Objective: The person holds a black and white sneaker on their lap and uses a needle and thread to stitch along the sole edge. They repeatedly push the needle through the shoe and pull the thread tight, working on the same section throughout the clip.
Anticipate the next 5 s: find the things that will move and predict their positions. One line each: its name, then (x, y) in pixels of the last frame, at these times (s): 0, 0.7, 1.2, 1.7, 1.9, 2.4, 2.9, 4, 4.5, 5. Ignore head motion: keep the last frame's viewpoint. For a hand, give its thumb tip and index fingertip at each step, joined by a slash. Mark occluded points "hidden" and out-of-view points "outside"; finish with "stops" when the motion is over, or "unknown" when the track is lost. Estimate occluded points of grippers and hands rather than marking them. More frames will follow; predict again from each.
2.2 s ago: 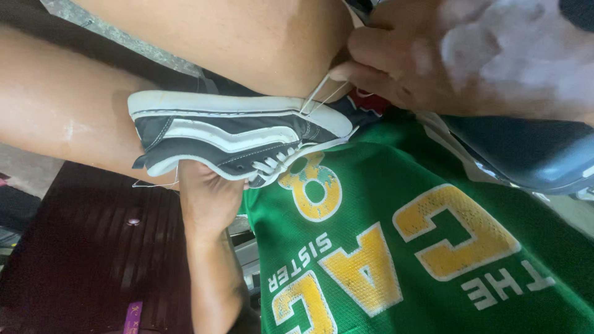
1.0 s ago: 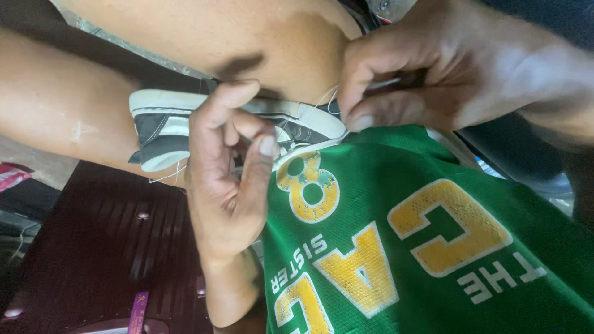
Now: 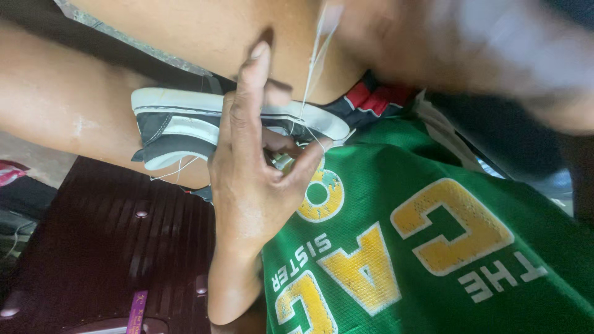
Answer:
black and white sneaker: (209, 128) (205, 134) (194, 129) (234, 132) (230, 131) (226, 134) (235, 133) (231, 126) (231, 133) (223, 146)
wooden-handled stitching awl: hidden hidden (303, 132) (334, 130) (326, 125) (343, 113) (344, 113) (314, 128) (380, 93) (332, 111)
white thread: (314, 65) (315, 68) (319, 51) (333, 44) (337, 41) (151, 181) (337, 43) (347, 30) (315, 30) (287, 103)
left hand: (326, 146)/(255, 51) (321, 138)/(249, 57) (290, 139)/(260, 79) (231, 159)/(216, 174) (186, 173)/(175, 215) (90, 197)/(104, 225) (241, 148)/(235, 142) (219, 149)/(210, 159) (244, 151)/(238, 140) (243, 168)/(227, 173)
right hand: (328, 108)/(324, 95) (371, 90)/(350, 59) (331, 132)/(295, 93) (315, 154)/(295, 91) (309, 144)/(287, 97) (317, 141)/(294, 98) (316, 146)/(292, 100) (341, 148)/(307, 100) (337, 129)/(352, 126) (290, 136)/(314, 138)

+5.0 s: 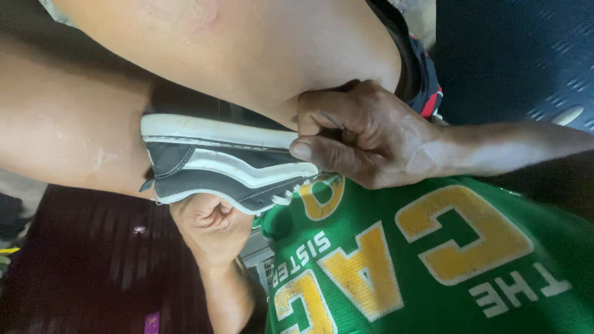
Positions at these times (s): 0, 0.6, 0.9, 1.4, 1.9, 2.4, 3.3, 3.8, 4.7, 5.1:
black and white sneaker: (232, 162) (244, 152) (244, 154) (239, 154) (238, 152) (236, 150) (220, 151) (226, 145) (245, 139) (240, 140)
wooden-handled stitching awl: (342, 130) (447, 61) (362, 109) (309, 144) (309, 140) hidden hidden hidden hidden hidden
white thread: (295, 121) (347, 104) (319, 117) (309, 102) (309, 102) (309, 102) (309, 102) (157, 212) (216, 206) (147, 204)
left hand: (249, 183)/(234, 188) (270, 168)/(268, 159) (269, 174)/(270, 161) (264, 162)/(260, 148) (264, 161)/(260, 145) (265, 158)/(263, 143) (266, 151)/(266, 137) (167, 220)/(173, 216) (199, 203)/(203, 197) (224, 160)/(228, 153)
right hand: (301, 154)/(323, 155) (385, 104)/(359, 78) (374, 132)/(344, 98) (363, 154)/(322, 137) (359, 157)/(320, 136) (371, 154)/(320, 127) (353, 146)/(346, 113) (363, 123)/(347, 112) (369, 119)/(343, 106) (366, 123)/(349, 108)

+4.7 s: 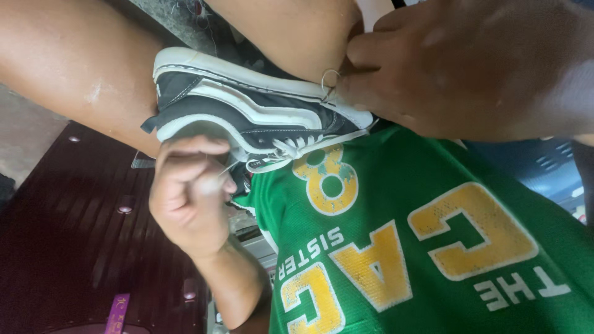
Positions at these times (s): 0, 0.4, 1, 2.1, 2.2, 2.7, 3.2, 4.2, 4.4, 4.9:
black and white sneaker: (258, 109) (254, 109) (256, 117) (252, 116) (250, 119) (246, 116) (253, 121) (236, 109) (240, 105) (252, 110)
wooden-handled stitching awl: hidden hidden hidden hidden hidden (471, 28) (337, 94) (330, 94) (334, 87) (340, 125)
white thread: (226, 170) (153, 164) (154, 154) (318, 87) (314, 88) (308, 82) (336, 72) (334, 82) (338, 76) (383, 22)
left hand: (208, 167)/(211, 162) (235, 129)/(239, 124) (275, 132)/(273, 121) (278, 135)/(270, 122) (276, 138)/(268, 123) (275, 132)/(270, 120) (269, 140)/(270, 127) (324, 110)/(317, 103) (322, 116)/(317, 101) (227, 135)/(231, 129)
right hand: (387, 97)/(361, 84) (383, 101)/(367, 86) (357, 101)/(363, 87) (387, 119)/(360, 93) (366, 117)/(359, 98) (351, 103)/(359, 81) (396, 96)/(410, 68) (382, 108)/(371, 88) (375, 111)/(370, 73) (352, 110)/(341, 95)

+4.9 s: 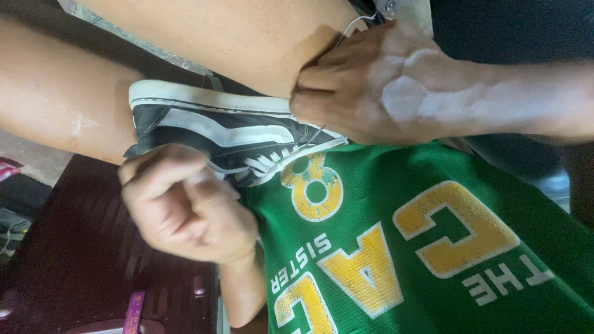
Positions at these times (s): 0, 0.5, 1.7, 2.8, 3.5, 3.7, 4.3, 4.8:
black and white sneaker: (227, 125) (224, 133) (218, 150) (213, 146) (197, 145) (200, 141) (203, 133) (199, 130)
wooden-handled stitching awl: (317, 133) (315, 129) (330, 135) (339, 74) (292, 126) (280, 138) (279, 129) hidden
white thread: (351, 26) (342, 28) (297, 115) (296, 114) (272, 75) stops
left hand: (197, 157)/(198, 151) (223, 156)/(209, 179) (253, 156)/(246, 144) (251, 164)/(248, 153) (251, 158)/(239, 144) (253, 155)/(240, 141) (254, 144)/(245, 134) (250, 141)/(249, 131)
right hand: (329, 117)/(315, 102) (310, 148)/(294, 93) (325, 136)/(293, 108) (308, 105)/(297, 75) (334, 143)/(301, 127) (330, 141)/(295, 127) (326, 139)/(289, 119) (314, 135)/(284, 117)

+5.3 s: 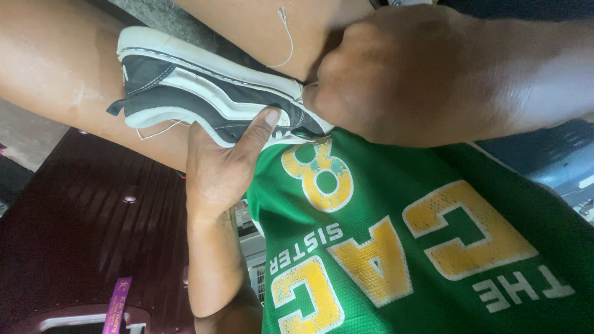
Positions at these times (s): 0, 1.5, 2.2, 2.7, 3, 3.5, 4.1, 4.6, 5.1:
black and white sneaker: (218, 91) (223, 94) (212, 91) (194, 95) (207, 119) (218, 125) (236, 106) (237, 99) (219, 94)
wooden-handled stitching awl: hidden (300, 105) (331, 84) (366, 60) (396, 39) (389, 34) (389, 34) (389, 34) (404, 12)
white thread: (290, 48) (290, 48) (290, 48) (290, 48) (152, 147) (170, 158) (212, 194) (158, 148) (150, 145)
left hand: (272, 114)/(270, 107) (269, 119)/(265, 99) (275, 111)/(273, 100) (246, 135)/(240, 125) (86, 184)/(83, 185) (243, 164)/(231, 148) (177, 210)/(186, 204) (257, 134)/(255, 127) (260, 134)/(264, 117)
right hand: (345, 103)/(346, 94) (345, 87)/(319, 95) (346, 109)/(355, 98) (318, 126)/(328, 113) (314, 174)/(230, 144) (323, 218)/(297, 202) (324, 204)/(266, 157) (307, 188)/(279, 171) (329, 120)/(299, 104)

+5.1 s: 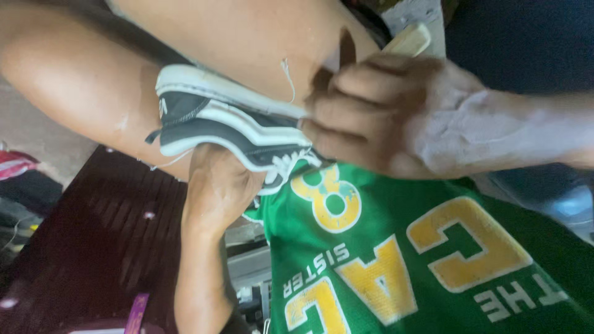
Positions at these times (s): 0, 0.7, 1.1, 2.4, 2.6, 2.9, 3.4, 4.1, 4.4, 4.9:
black and white sneaker: (237, 119) (240, 123) (242, 120) (227, 120) (227, 118) (233, 117) (243, 116) (230, 113) (233, 112) (225, 131)
wooden-handled stitching awl: (407, 43) (320, 120) (323, 122) (431, 90) (445, 74) (470, 59) (343, 108) (338, 119) (335, 139) (323, 154)
white thread: (169, 164) (276, 82) (276, 80) (268, 78) (266, 77) (272, 76) (328, 112) (331, 120) (310, 135) (296, 156)
left hand: (273, 154)/(277, 139) (264, 145)/(263, 132) (268, 143)/(259, 131) (264, 145)/(255, 131) (266, 144)/(260, 129) (265, 145)/(262, 130) (215, 162)/(209, 145) (330, 130)/(324, 123) (286, 140)/(280, 144) (278, 184)/(269, 166)
right hand: (339, 142)/(311, 128) (360, 131)/(362, 115) (353, 132)/(345, 113) (325, 135)/(323, 114) (331, 130)/(332, 107) (334, 122)/(348, 96) (363, 121)/(392, 102) (359, 131)/(371, 114) (331, 126)/(308, 104) (317, 140)/(283, 110)

